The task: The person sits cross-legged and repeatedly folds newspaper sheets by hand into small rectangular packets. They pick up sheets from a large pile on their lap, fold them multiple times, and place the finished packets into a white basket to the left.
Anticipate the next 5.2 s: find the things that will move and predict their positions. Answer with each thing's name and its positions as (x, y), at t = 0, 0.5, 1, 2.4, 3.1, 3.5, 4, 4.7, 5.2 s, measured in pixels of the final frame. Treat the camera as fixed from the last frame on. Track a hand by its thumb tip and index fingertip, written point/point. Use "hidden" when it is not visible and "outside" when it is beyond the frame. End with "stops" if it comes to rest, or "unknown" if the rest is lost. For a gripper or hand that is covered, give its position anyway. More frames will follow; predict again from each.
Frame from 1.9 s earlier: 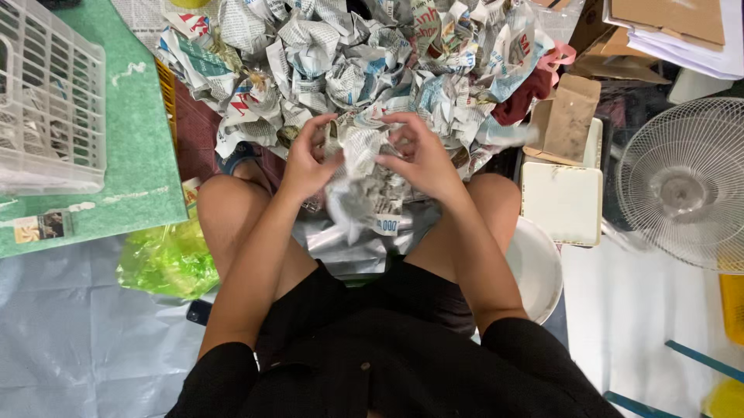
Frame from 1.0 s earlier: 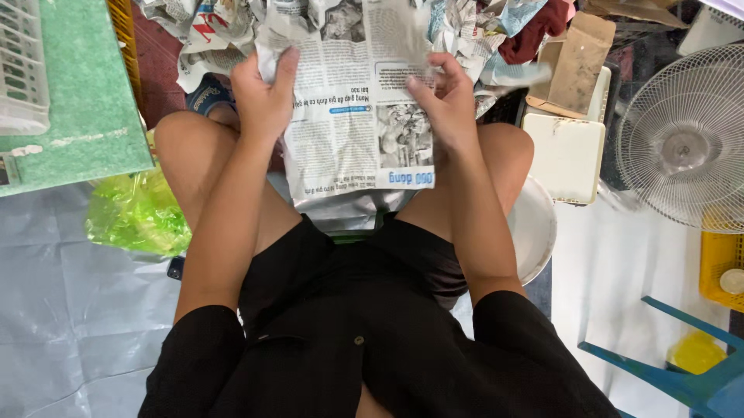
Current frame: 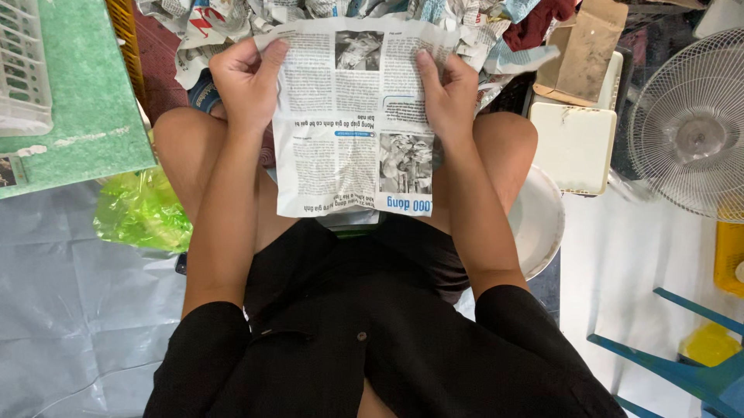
newspaper sheet with blue '000 đồng' headline: (355, 116) (340, 99) (362, 79) (364, 111) (362, 127) (385, 103) (361, 130) (384, 115) (387, 128)
left hand: (284, 46)/(286, 48) (270, 36)/(273, 45) (300, 62)/(300, 56) (316, 88)/(327, 74) (352, 101)/(344, 100) (336, 88)/(323, 92) (360, 94)/(357, 88) (344, 87)/(332, 86) (312, 65)/(308, 64)
right hand: (421, 59)/(416, 61) (398, 81)/(394, 69) (427, 57)/(419, 65) (410, 70)/(429, 30) (405, 64)/(399, 62) (461, 41)/(450, 43) (380, 87)/(374, 83) (449, 52)/(439, 51) (467, 56)/(457, 55)

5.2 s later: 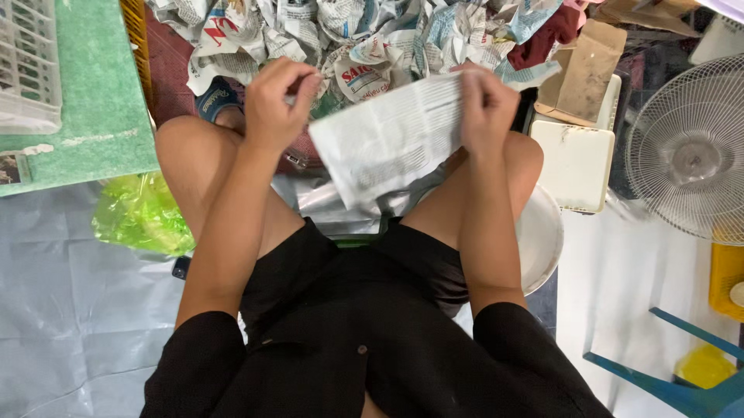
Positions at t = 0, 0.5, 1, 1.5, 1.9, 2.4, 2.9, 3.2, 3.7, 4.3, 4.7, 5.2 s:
newspaper sheet with blue '000 đồng' headline: (389, 137) (372, 150) (396, 123) (384, 130) (349, 126) (342, 90) (362, 111) (361, 110) (361, 113) (366, 125) (384, 106) (382, 108)
left hand: (319, 73)/(315, 72) (373, 127)/(370, 121) (348, 103)/(342, 103) (354, 117)/(356, 91) (339, 114)/(337, 103) (322, 71)/(319, 67) (333, 90)/(337, 76) (311, 88)/(331, 93) (318, 68)/(325, 54) (338, 88)/(337, 71) (327, 71)/(325, 49) (324, 73)/(315, 84)
right hand: (469, 70)/(459, 69) (393, 110)/(386, 105) (472, 64)/(463, 65) (418, 86)/(410, 80) (396, 102)/(400, 90) (352, 111)/(351, 99) (394, 87)/(395, 79) (406, 73)/(399, 69) (382, 88)/(383, 74) (405, 75)/(400, 76) (437, 62)/(428, 62) (423, 65)/(417, 63)

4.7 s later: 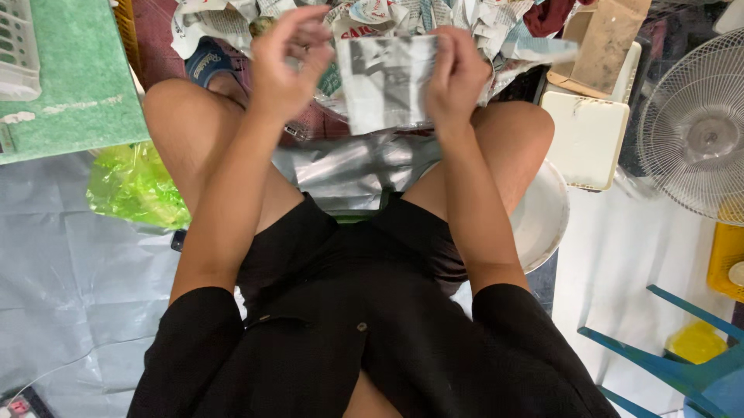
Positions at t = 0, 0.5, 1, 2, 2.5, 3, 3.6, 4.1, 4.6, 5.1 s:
newspaper sheet with blue '000 đồng' headline: (387, 84) (385, 86) (373, 103) (367, 71) (364, 68) (359, 76) (368, 80) (380, 75) (374, 105) (358, 91)
left hand: (326, 44)/(324, 20) (324, 47)/(314, 58) (352, 71)/(338, 74) (329, 73)/(335, 55) (308, 72)/(337, 68) (362, 87)/(358, 71) (357, 74)/(351, 69) (348, 78)/(320, 84) (358, 97)/(361, 79) (343, 81)/(355, 72)
right hand: (445, 35)/(435, 35) (430, 38)/(423, 36) (408, 46)/(401, 45) (390, 62)/(396, 47) (409, 49)/(405, 28) (366, 79)/(369, 60) (403, 52)/(400, 60) (419, 44)/(414, 53) (400, 70)/(402, 76) (378, 73)/(372, 69)

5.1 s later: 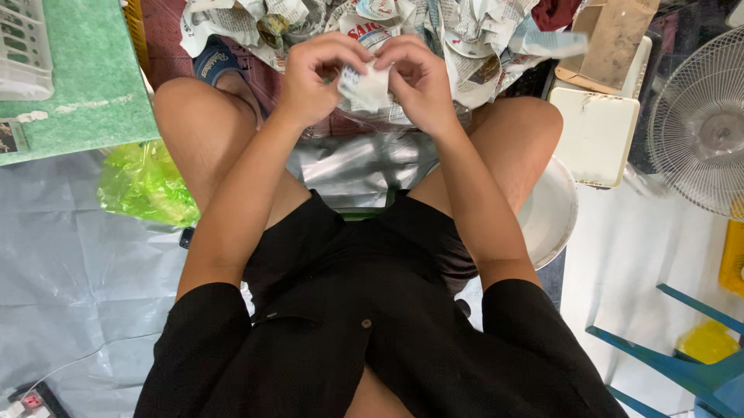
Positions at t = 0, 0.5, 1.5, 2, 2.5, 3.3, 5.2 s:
newspaper sheet with blue '000 đồng' headline: (365, 86) (376, 70) (371, 91) (375, 85) (372, 59) (365, 67) hidden
left hand: (349, 76)/(362, 67) (347, 66)/(358, 42) (365, 67)/(364, 62) (369, 83)/(355, 90) (362, 66)/(358, 56) (354, 77)/(360, 55) outside
right hand: (385, 68)/(379, 64) (376, 72)/(370, 61) (380, 58)/(372, 61) (391, 53)/(384, 64) (384, 58)/(379, 52) (379, 69)/(381, 45) (215, 182)/(201, 182)

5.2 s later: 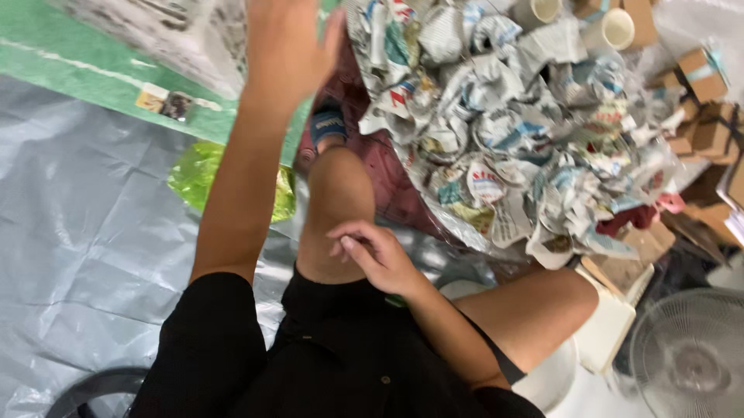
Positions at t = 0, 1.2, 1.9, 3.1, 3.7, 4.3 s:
newspaper sheet with blue 'an toàn' headline: (509, 170) (509, 170) (509, 170) (489, 189) (515, 201) (516, 192)
left hand: (338, 18)/outside (450, 207)/(449, 173) (451, 211)/(452, 189) (450, 197)/(453, 182) (479, 198)/(492, 175) (472, 176)/(472, 166)
right hand: (345, 242)/(333, 236) (468, 241)/(469, 227) (471, 238)/(490, 210) (472, 206)/(498, 190) (504, 211)/(522, 195) (505, 214)/(517, 220)

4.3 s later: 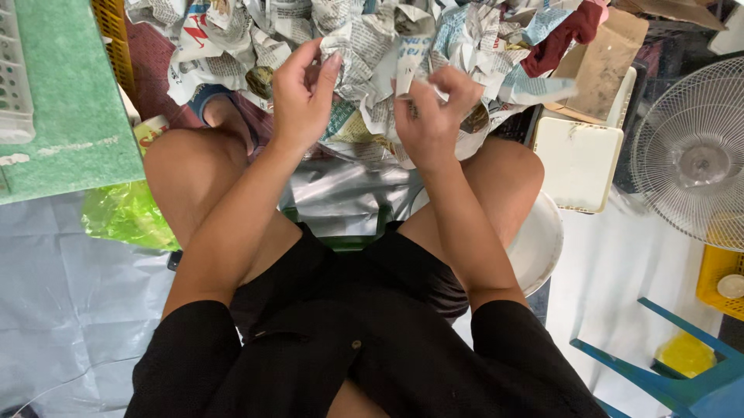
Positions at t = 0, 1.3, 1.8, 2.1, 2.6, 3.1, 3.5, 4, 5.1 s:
newspaper sheet with blue 'an toàn' headline: (378, 56) (410, 156) (419, 150) (420, 132) (386, 106) (409, 138) (397, 118) (401, 130) (391, 131)
left hand: (337, 59)/(336, 46) (385, 113)/(380, 111) (395, 126)/(396, 116) (387, 102)/(386, 98) (354, 54)/(362, 53) (399, 164)/(402, 62) (352, 71)/(347, 76) (361, 83)/(346, 75) (328, 46)/(332, 49)

